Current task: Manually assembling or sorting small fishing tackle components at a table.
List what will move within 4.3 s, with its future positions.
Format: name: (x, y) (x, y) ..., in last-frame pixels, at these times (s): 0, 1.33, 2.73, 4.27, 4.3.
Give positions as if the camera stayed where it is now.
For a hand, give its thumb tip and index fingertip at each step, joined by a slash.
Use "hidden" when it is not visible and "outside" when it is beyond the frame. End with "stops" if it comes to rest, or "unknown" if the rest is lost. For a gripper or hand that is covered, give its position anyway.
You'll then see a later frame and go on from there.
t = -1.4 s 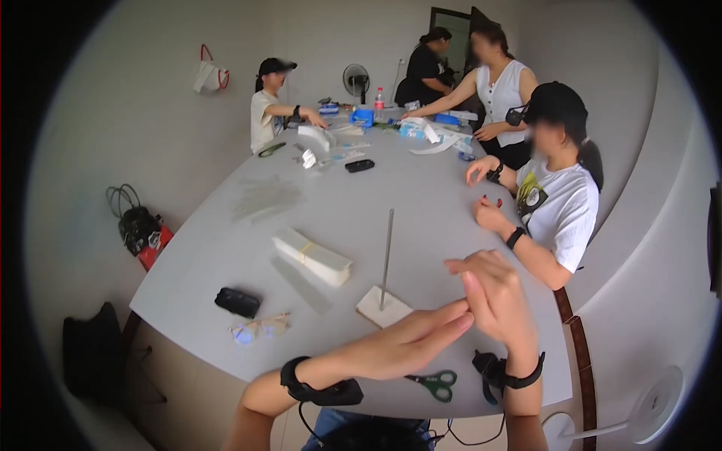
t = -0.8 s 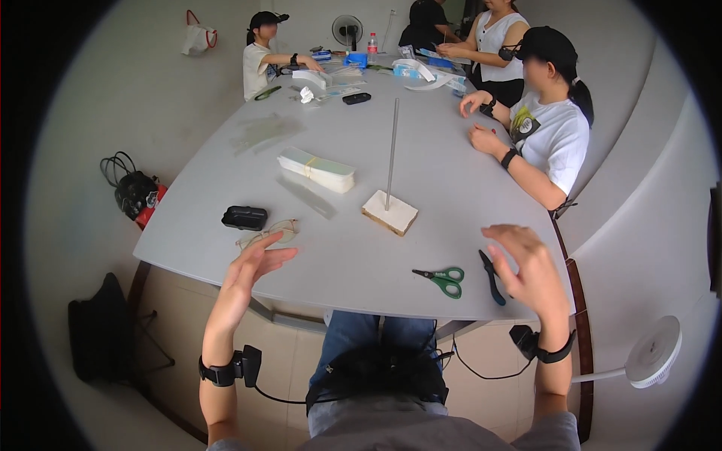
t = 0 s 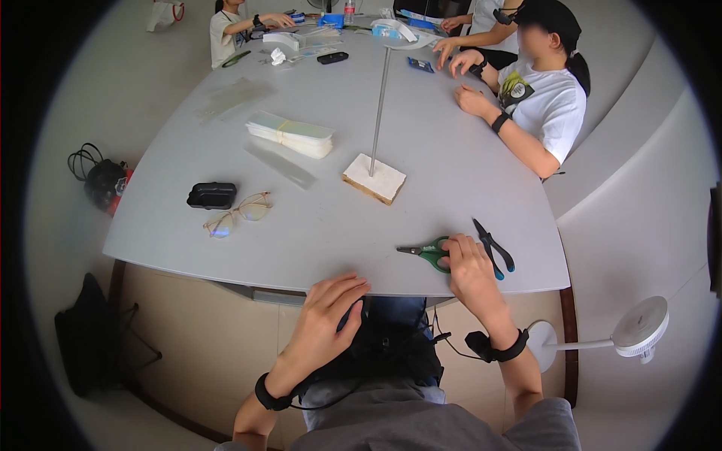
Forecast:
green-handled scissors: (429, 251) (423, 245) (427, 256) (467, 243) (465, 242)
left hand: (358, 305)/(367, 289) (314, 259)/(326, 250) (363, 256)/(363, 251) (388, 305)/(390, 270) (389, 297)/(388, 262)
right hand: (448, 259)/(449, 248) (447, 262)/(445, 234) (447, 289)/(448, 239) (469, 262)/(485, 249) (469, 261)/(485, 249)

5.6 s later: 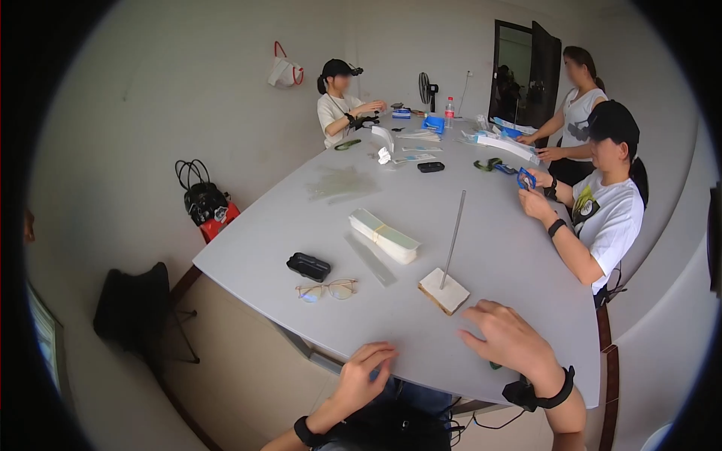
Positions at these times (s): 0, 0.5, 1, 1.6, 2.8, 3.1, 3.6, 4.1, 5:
left hand: (387, 363)/(394, 354) (311, 389)/(316, 381) (306, 387)/(313, 389) (302, 398)/(309, 400) (301, 403)/(308, 406) (321, 367)/(331, 367) (417, 256)/(430, 260) (424, 249)/(437, 245) (422, 257)/(433, 251)
right hand: (462, 333)/(468, 317) (470, 362)/(481, 354) unknown

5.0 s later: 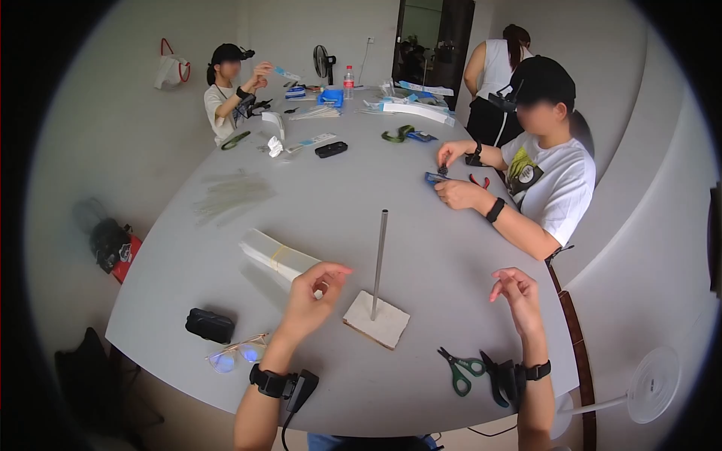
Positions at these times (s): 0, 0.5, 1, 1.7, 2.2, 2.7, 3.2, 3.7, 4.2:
left hand: (337, 281)/(348, 273) (340, 283)/(349, 276) (344, 284)/(350, 280) (342, 283)/(349, 278) (342, 283)/(349, 277) (350, 280)/(355, 275) (352, 275)/(355, 272) (290, 435)/(297, 425) outside
right hand: (503, 273)/(493, 278) (498, 277)/(488, 281) (496, 278)/(485, 282) (493, 278)/(483, 282) (493, 277)/(483, 282) (493, 278)/(484, 283) (467, 309)/(457, 306) (352, 367)/(345, 362) (296, 402)/(292, 397)

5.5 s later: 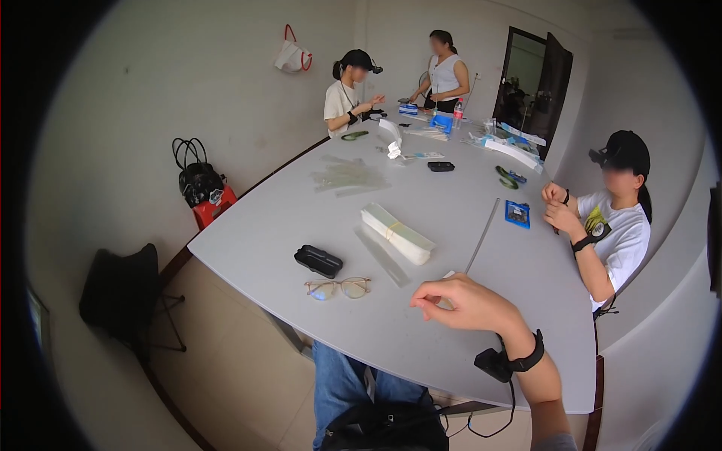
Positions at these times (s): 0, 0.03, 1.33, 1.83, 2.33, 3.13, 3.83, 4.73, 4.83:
left hand: outside outside (311, 443)/outside (298, 397)/(302, 399) (384, 392)/(377, 387) (453, 348)/(446, 348) (477, 317)/(471, 318) (490, 307)/(484, 308) (487, 306)/(483, 305)
right hand: (423, 307)/(418, 306) (422, 308)/(417, 307) (411, 315)/(408, 312) (361, 343)/(361, 331) (281, 438)/(264, 409) (325, 403)/(320, 375) (369, 364)/(365, 334) (378, 348)/(379, 313) (378, 346)/(381, 307)

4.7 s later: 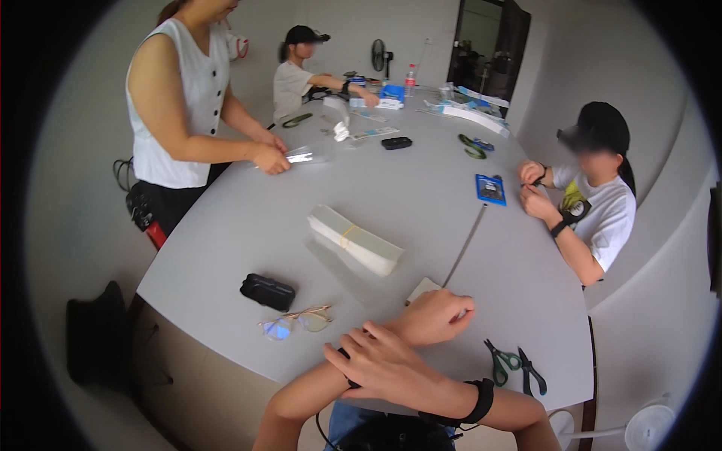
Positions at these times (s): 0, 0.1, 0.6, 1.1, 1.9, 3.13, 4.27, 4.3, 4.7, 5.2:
left hand: (472, 316)/(465, 317) (469, 316)/(463, 315) (441, 290)/(440, 293) (436, 281)/(430, 286) (430, 281)/(431, 286) (427, 280)/(426, 285) (429, 282)/(426, 286) (429, 282)/(426, 286) (430, 281)/(428, 285) (419, 275)/(424, 272)
right hand: (352, 385)/(345, 349) (351, 387)/(345, 348) (490, 335)/(492, 319) (456, 326)/(453, 314) (484, 292)/(480, 283) (542, 426)/(578, 381) (549, 309)/(563, 334) (546, 299)/(561, 326) (530, 290)/(544, 304) (512, 313)/(509, 285)

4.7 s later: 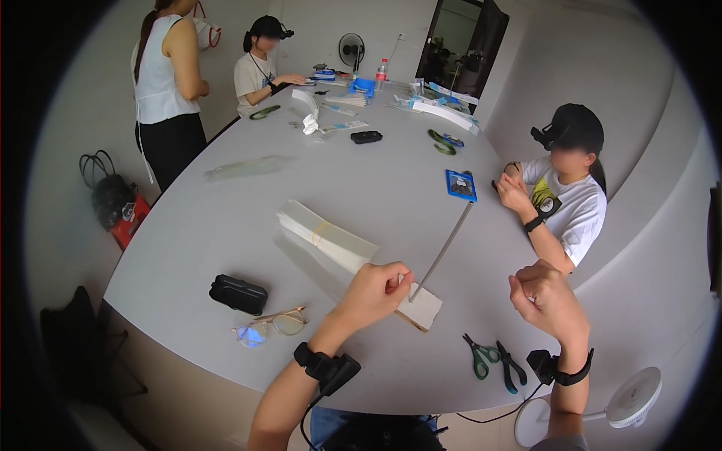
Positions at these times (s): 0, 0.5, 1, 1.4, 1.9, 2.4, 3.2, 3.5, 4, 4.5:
clear plastic sleeve: (309, 265) (309, 265) (309, 265) (309, 265) (309, 265) (308, 272) (364, 242) (403, 245) (423, 248) (435, 246)
left hand: (410, 278)/(408, 282) (399, 272)/(404, 268) (391, 276)/(400, 270) (382, 250)/(389, 245) (370, 240)/(376, 235) (375, 245)/(379, 236) (368, 245)/(375, 248) (398, 259)/(401, 272) (389, 252)/(405, 247) (431, 302)/(439, 302)
right hand: (514, 285)/(527, 299) (494, 308)/(492, 281) (473, 338)/(460, 330) (412, 333)/(402, 308) (343, 310)/(335, 297) (338, 294)/(335, 279) (369, 266)/(371, 264) (413, 255)/(413, 254) (431, 270)/(432, 266) (433, 273)/(431, 268)

